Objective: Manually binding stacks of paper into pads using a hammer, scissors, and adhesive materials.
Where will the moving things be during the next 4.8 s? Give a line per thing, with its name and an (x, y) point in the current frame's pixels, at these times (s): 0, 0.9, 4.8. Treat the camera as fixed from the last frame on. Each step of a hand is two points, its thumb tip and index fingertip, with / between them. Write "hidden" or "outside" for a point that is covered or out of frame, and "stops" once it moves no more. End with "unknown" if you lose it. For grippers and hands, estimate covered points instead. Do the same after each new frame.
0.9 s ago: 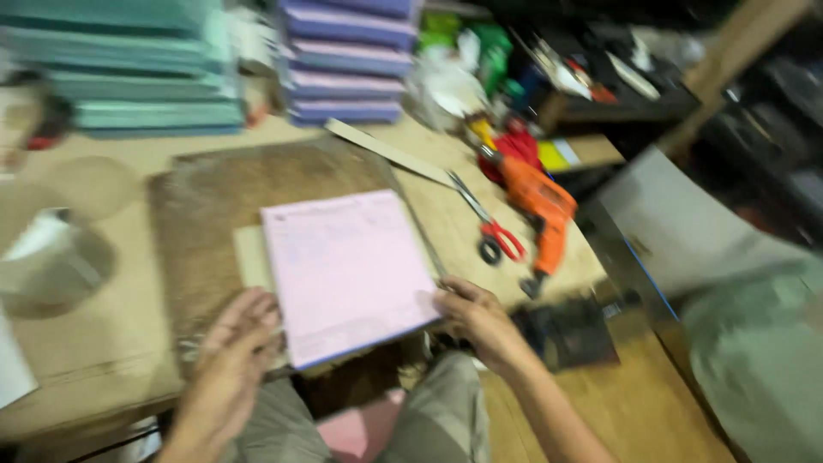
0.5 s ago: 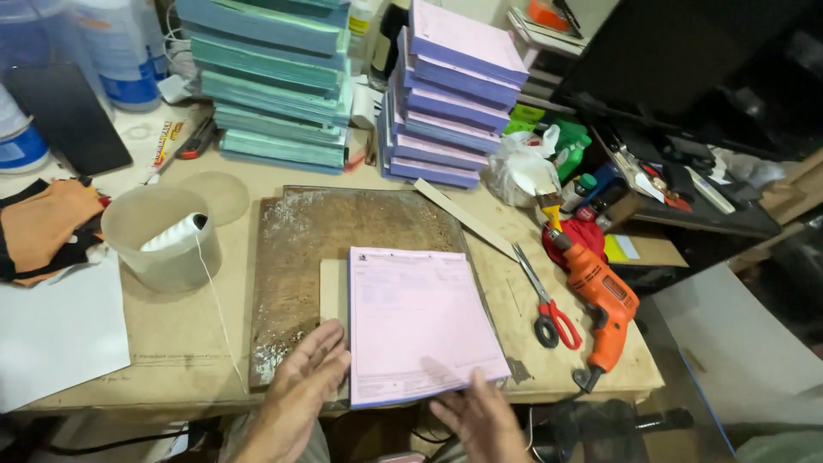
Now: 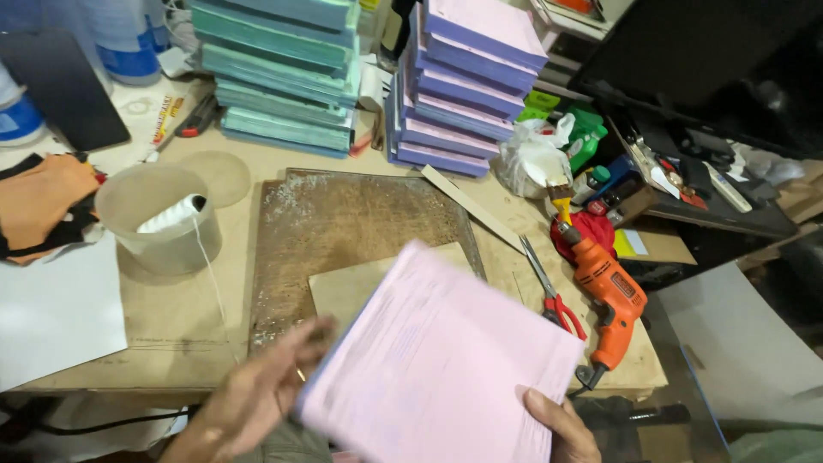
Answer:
pink paper pad with blue edges: (444, 367) (410, 293) (677, 371)
left hand: (304, 338)/(341, 323) (365, 305)/(347, 297) (390, 367)/(405, 328)
right hand: (524, 396)/(513, 367) (482, 327)/(486, 305) outside/(584, 451)

